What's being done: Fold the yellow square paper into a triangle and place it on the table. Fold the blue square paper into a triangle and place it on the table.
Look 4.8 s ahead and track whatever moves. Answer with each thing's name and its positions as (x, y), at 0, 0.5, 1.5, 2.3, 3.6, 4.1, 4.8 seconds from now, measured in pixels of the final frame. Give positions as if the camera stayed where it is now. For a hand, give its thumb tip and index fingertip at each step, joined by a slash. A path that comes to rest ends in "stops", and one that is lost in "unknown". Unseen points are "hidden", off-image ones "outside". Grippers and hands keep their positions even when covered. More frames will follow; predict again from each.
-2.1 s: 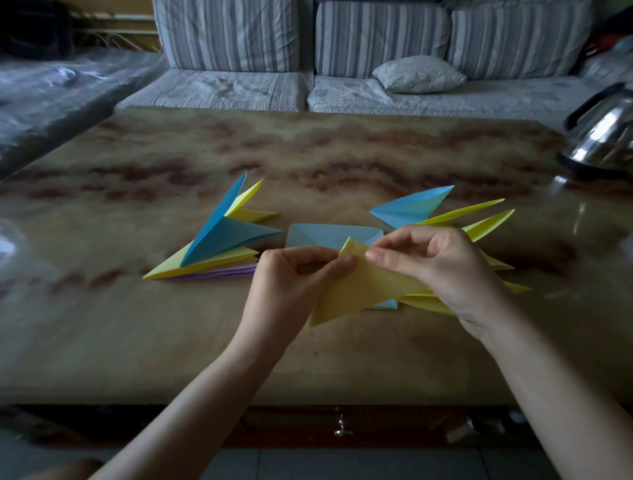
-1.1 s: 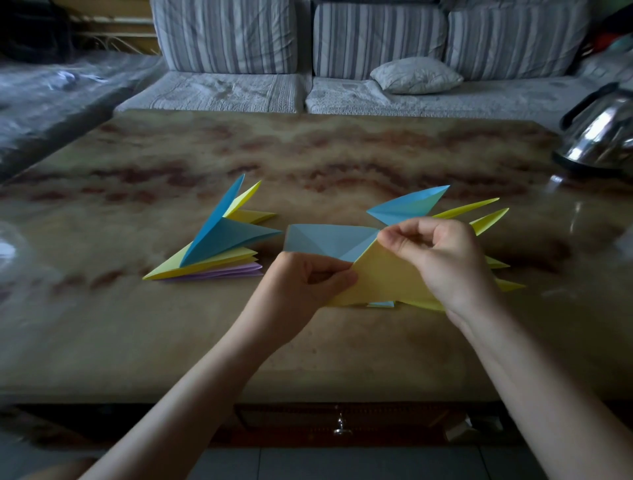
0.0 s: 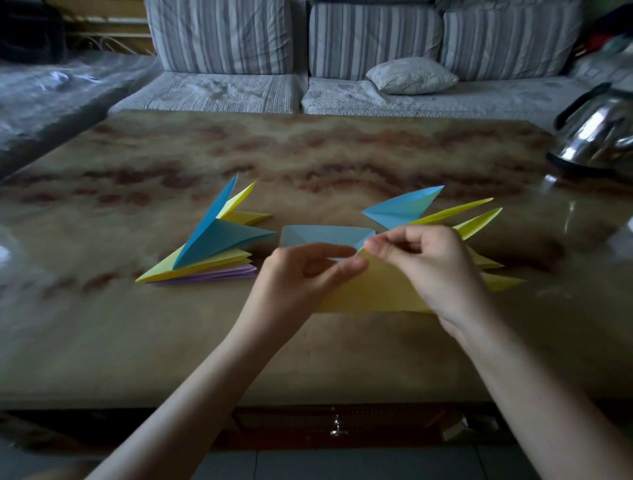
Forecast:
yellow origami paper: (372, 287) (349, 285) (346, 282) (444, 286) (467, 271) stops
blue origami paper: (328, 239) (328, 239) (328, 239) (334, 264) (312, 215) (315, 233) (318, 256)
left hand: (364, 261)/(361, 257) (356, 252)/(354, 257) (333, 233)/(335, 250) (348, 306)/(333, 255) (306, 237)/(251, 198) (308, 237)/(305, 220) (318, 239)/(310, 224)
right hand: (362, 239)/(366, 243) (354, 271)/(360, 267) (419, 305)/(399, 256) (443, 277)/(454, 273) (352, 238)/(354, 242) (336, 245)/(336, 242) (345, 240)/(349, 227)

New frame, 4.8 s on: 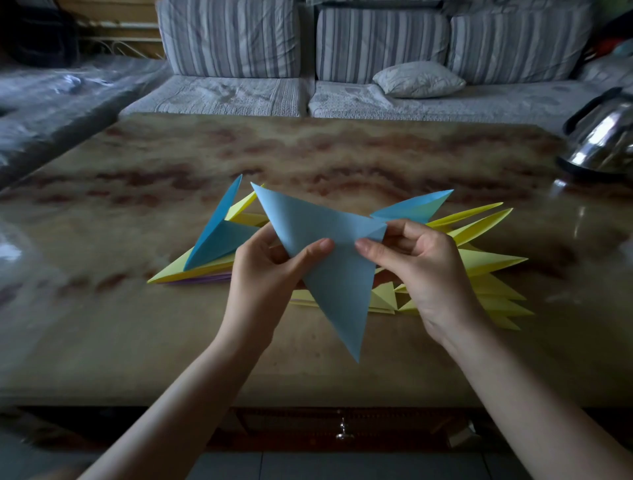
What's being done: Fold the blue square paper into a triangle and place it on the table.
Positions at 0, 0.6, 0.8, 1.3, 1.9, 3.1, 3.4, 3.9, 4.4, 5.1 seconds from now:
blue origami paper: (331, 259) (339, 257) (346, 253) (333, 244) (346, 308) (337, 312) (313, 303) (330, 316) (347, 312) (369, 281)
left hand: (329, 243)/(321, 227) (321, 242)/(324, 226) (328, 243)/(330, 228) (309, 234)/(312, 227) (345, 273)/(346, 264) (326, 275)/(326, 277) (307, 266)/(307, 270) (325, 281)/(320, 285) (322, 274)/(322, 277) (266, 244)/(271, 252)
right hand: (355, 243)/(359, 231) (369, 232)/(371, 229) (374, 230)/(376, 228) (366, 242)/(369, 240) (352, 236)/(355, 192) (353, 268)/(360, 277) (376, 255)/(382, 264) (354, 247)/(355, 246) (345, 270)/(350, 272) (374, 249)/(380, 253)

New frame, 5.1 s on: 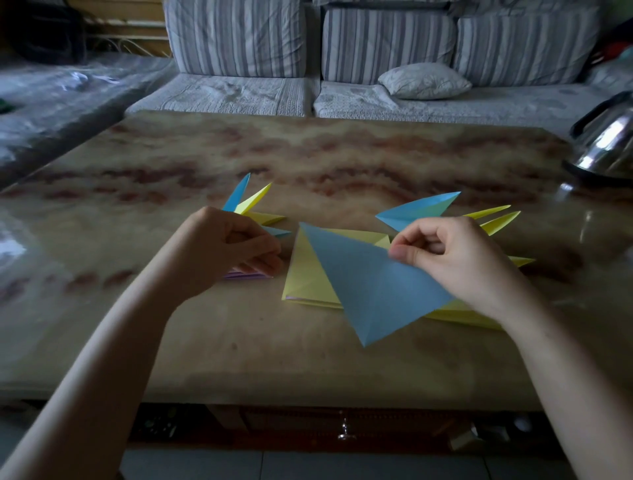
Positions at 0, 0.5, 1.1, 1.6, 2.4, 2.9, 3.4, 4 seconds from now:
blue origami paper: (376, 282) (349, 261) (350, 240) (357, 251) (360, 259) (371, 259) (371, 260) (373, 268)
left hand: (274, 243)/(279, 251) (324, 253)/(326, 228) (338, 267)/(344, 237) (325, 234)/(349, 236) (318, 219)/(316, 193) (324, 224)/(327, 210) (333, 232)/(328, 232) (345, 246)/(348, 243)
right hand: (382, 249)/(388, 254) (389, 243)/(372, 227) (388, 255)/(379, 251) (381, 241)/(377, 225) (364, 250)/(358, 243) (371, 246)/(365, 242) (376, 237)/(368, 233) (378, 234)/(369, 234)

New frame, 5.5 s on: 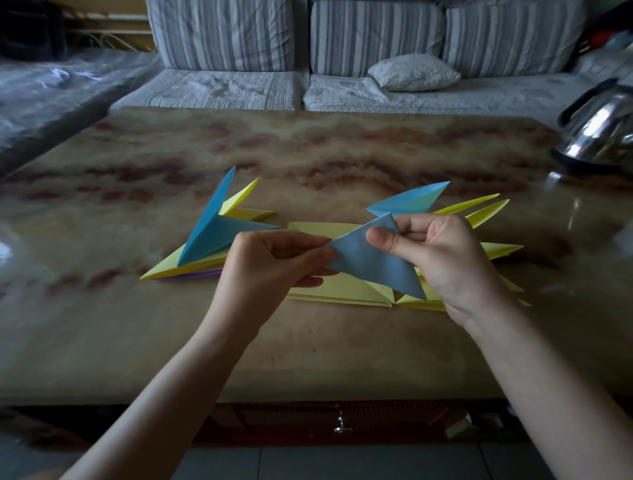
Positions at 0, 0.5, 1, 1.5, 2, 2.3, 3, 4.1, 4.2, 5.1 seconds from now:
blue origami paper: (374, 257) (383, 268) (379, 265) (371, 257) (368, 262) (351, 277) (328, 283) (277, 259) (267, 258) (209, 259)
left hand: (334, 253)/(334, 244) (341, 264)/(342, 251) (337, 261)/(337, 250) (329, 257)/(329, 248) (328, 263)/(326, 255) (338, 235)/(337, 216) (325, 235)/(322, 241) (283, 210)/(280, 221) (275, 213)/(273, 221) (210, 230)/(204, 232)
right hand: (369, 231)/(365, 228) (355, 248)/(358, 244) (377, 242)/(359, 235) (375, 235)/(367, 242) (368, 244)/(369, 244) (349, 250)/(348, 254) (344, 270)/(333, 286) (382, 241)/(362, 252) (381, 240)/(363, 249) (323, 302)/(315, 268)

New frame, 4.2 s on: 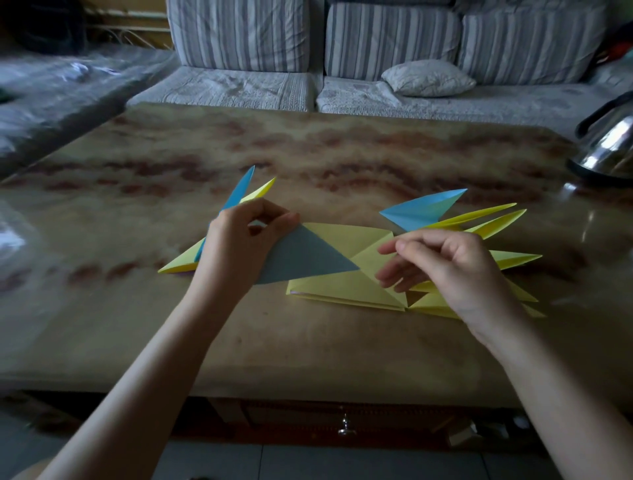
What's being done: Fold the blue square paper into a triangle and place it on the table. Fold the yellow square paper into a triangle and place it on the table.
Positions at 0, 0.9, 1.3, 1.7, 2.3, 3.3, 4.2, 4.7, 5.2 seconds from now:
blue origami paper: (295, 257) (230, 256) (233, 241) (222, 246) stops
yellow origami paper: (346, 274) (346, 274) (337, 254) (340, 239) (300, 233) (350, 218) (342, 236) (355, 218) (349, 232)
left hand: (294, 213)/(292, 220) (226, 227)/(220, 228) (229, 213)/(225, 211) (243, 185)/(245, 184) (279, 190)/(291, 199) (326, 232)/(304, 184) (324, 240)/(329, 221) (330, 233)/(349, 231) (338, 231)/(345, 217)
right hand: (398, 244)/(380, 253) (336, 303)/(329, 269) (348, 287)/(341, 288) (372, 251)/(366, 248) (360, 253)/(359, 252) (377, 233)/(396, 216) (383, 258)/(363, 227) (376, 252)/(381, 257) (362, 259)/(365, 266)

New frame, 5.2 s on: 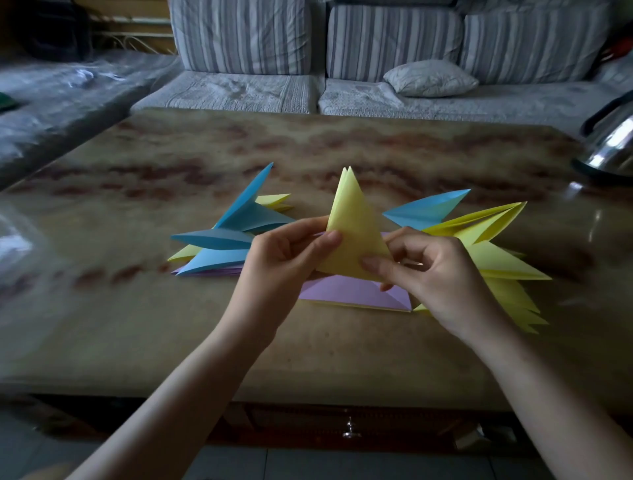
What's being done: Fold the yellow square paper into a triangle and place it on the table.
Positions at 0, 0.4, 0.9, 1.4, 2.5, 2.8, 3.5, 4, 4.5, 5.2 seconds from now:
yellow origami paper: (352, 236) (370, 267) (383, 289) (382, 290) (356, 260) (326, 244) (353, 245) (368, 256) (369, 255) (367, 261)
left hand: (341, 234)/(348, 219) (356, 257)/(372, 245) (370, 274)/(389, 258) (369, 274)/(388, 260) (332, 235)/(345, 237) (316, 238)/(317, 216) (306, 213)/(318, 201) (323, 225)/(333, 217) (310, 214)/(320, 204) (287, 203)/(308, 193)
right hand: (365, 262)/(368, 268) (374, 242)/(380, 216) (397, 237)/(383, 225) (398, 239)/(384, 230) (368, 270)/(391, 256) (366, 283)/(367, 277) (368, 256)/(359, 242) (365, 252)/(360, 238) (363, 253)/(360, 240) (360, 260)/(357, 244)

